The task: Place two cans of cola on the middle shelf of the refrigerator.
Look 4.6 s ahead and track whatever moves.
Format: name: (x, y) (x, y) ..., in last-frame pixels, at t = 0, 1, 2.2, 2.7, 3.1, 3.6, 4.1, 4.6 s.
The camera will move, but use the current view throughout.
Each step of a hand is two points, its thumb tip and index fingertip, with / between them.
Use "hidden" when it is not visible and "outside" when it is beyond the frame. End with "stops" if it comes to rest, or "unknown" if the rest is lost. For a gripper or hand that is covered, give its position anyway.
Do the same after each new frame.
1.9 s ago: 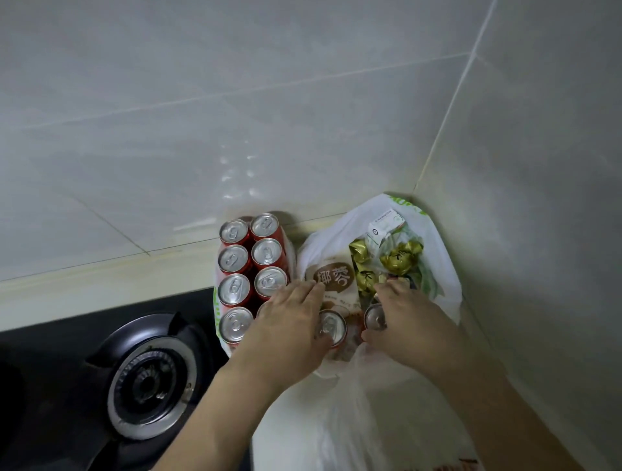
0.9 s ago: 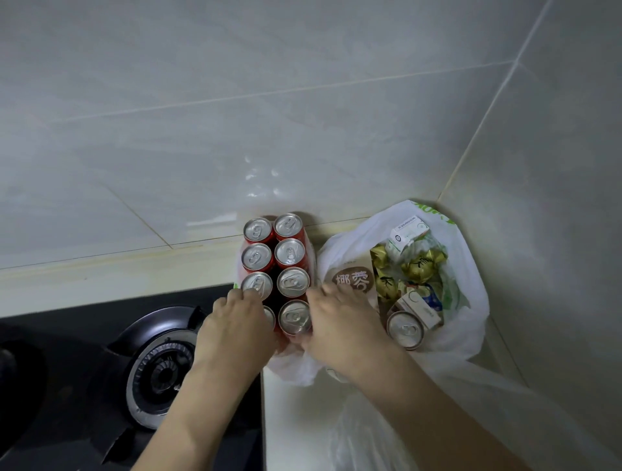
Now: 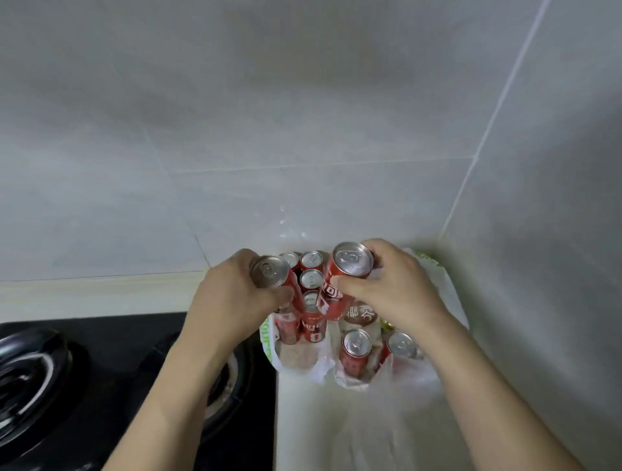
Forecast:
red cola can: (277, 283) (196, 352) hidden hidden hidden hidden hidden hidden
red cola can: (344, 280) (375, 303) outside hidden hidden hidden hidden hidden
left hand: (290, 288)/(269, 271) (265, 250)/(228, 231) unknown
right hand: (331, 280)/(351, 261) (347, 216)/(376, 206) unknown

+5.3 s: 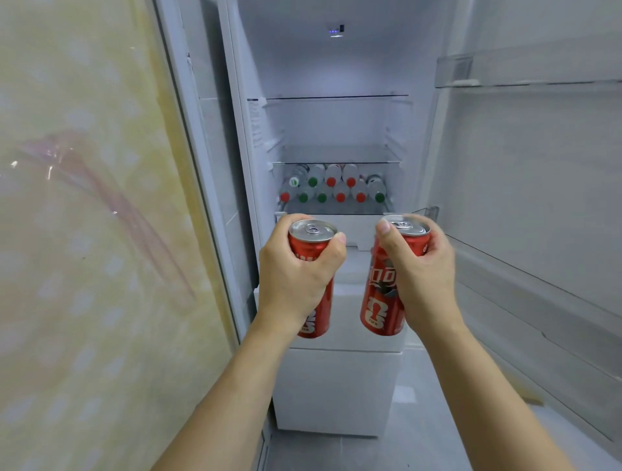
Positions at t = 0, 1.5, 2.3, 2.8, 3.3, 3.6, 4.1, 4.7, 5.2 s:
red cola can: (313, 279) (300, 137) (298, 130) (300, 127) stops
red cola can: (393, 276) (327, 131) (322, 128) (316, 128) (315, 127) stops
left hand: (342, 233)/(322, 224) (311, 111)/(297, 111) (305, 116)/(288, 108) (304, 113)/(290, 108) (301, 125)/(286, 115) (301, 125)/(288, 115) (301, 124)/(288, 116) (310, 133)/(301, 122) (310, 169)/(305, 154)
right hand: (378, 222)/(391, 222) (325, 106)/(333, 108) (317, 111)/(324, 112) (312, 111)/(320, 115) (314, 119)/(324, 110) (312, 120)/(323, 110) (315, 122)/(325, 115) (329, 141)/(337, 131) (331, 172)/(340, 158)

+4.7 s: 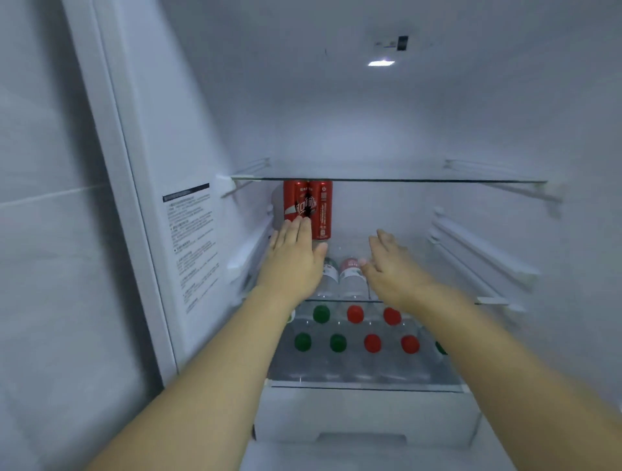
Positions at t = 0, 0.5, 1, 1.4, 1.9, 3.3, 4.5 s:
left hand: (321, 239)/(304, 212) (329, 337)/(315, 291) (309, 361)/(292, 310) (242, 439)/(217, 367) unknown
right hand: (361, 255)/(373, 230) (379, 346)/(391, 302) (350, 370)/(357, 317) (302, 416)/(300, 347) outside unknown

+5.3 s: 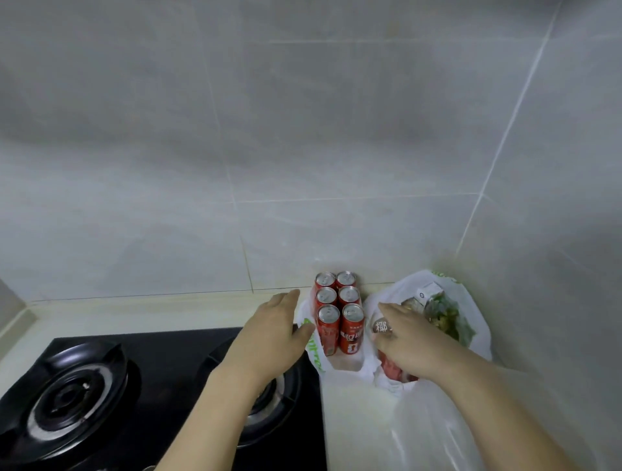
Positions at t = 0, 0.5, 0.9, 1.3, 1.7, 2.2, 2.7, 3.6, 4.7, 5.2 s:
red cola can: (328, 329) (328, 329) (328, 325) (327, 314) (306, 261) (252, 279) (114, 404) hidden hidden hidden
red cola can: (352, 328) (352, 328) (352, 322) (356, 313) (359, 260) (334, 265) (232, 341) hidden hidden hidden
left hand: (313, 317)/(297, 280) (324, 315)/(313, 302) (340, 326)/(324, 315) (340, 310)/(326, 301) (319, 249)/(304, 235) (266, 233)/(241, 225) (125, 334)/(74, 334) unknown
right hand: (372, 326)/(373, 307) (355, 319)/(359, 312) (341, 328)/(352, 314) (348, 317)/(355, 304) (348, 252)/(359, 235) (315, 224)/(324, 215) (184, 313)/(192, 285) unknown

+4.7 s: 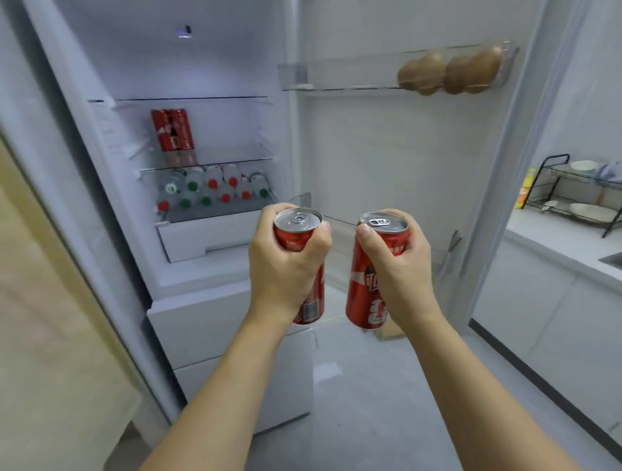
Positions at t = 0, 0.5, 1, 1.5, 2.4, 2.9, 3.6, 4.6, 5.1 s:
red cola can: (301, 265) (192, 243) (192, 202) (176, 163) (173, 136) (166, 133) stops
red cola can: (375, 270) (250, 233) (241, 196) (213, 161) (205, 131) (189, 130) (183, 131) stops
left hand: (328, 222)/(306, 216) (208, 201)/(194, 198) (203, 169)/(188, 167) (183, 137)/(173, 135) (177, 111)/(163, 112) (172, 111)/(156, 111) (165, 117)/(153, 112) (166, 118)/(155, 114) (165, 121)/(155, 120)
right hand: (360, 231)/(369, 222) (238, 203)/(252, 194) (226, 171)/(235, 165) (201, 139)/(214, 138) (199, 110)/(208, 109) (179, 113)/(187, 110) (173, 113)/(183, 114) (173, 115)/(179, 113) (171, 115)/(178, 110)

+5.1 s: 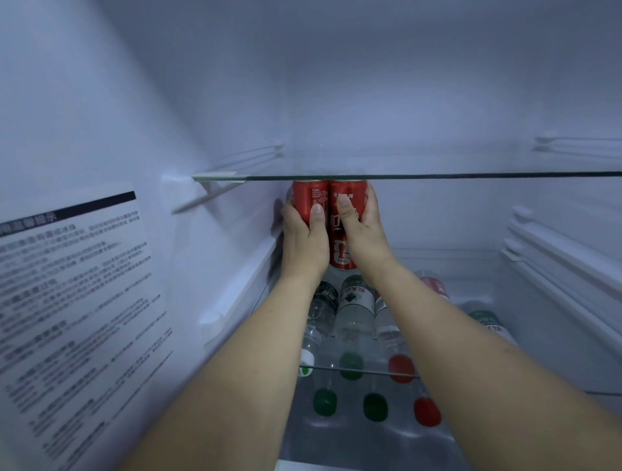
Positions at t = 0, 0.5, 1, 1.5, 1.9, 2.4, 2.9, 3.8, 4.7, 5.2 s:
left hand: (320, 202)/(301, 194) (328, 207)/(302, 198) (328, 206)/(299, 199) (352, 217)/(311, 200) (417, 269)/(373, 210) (431, 408)/(395, 322) outside/(337, 388) unknown
right hand: (336, 191)/(351, 176) (336, 190)/(351, 178) (336, 195)/(378, 187) (387, 244)/(412, 221) (464, 324)/(484, 274) (508, 437)/(511, 357) outside/(457, 400) outside unknown

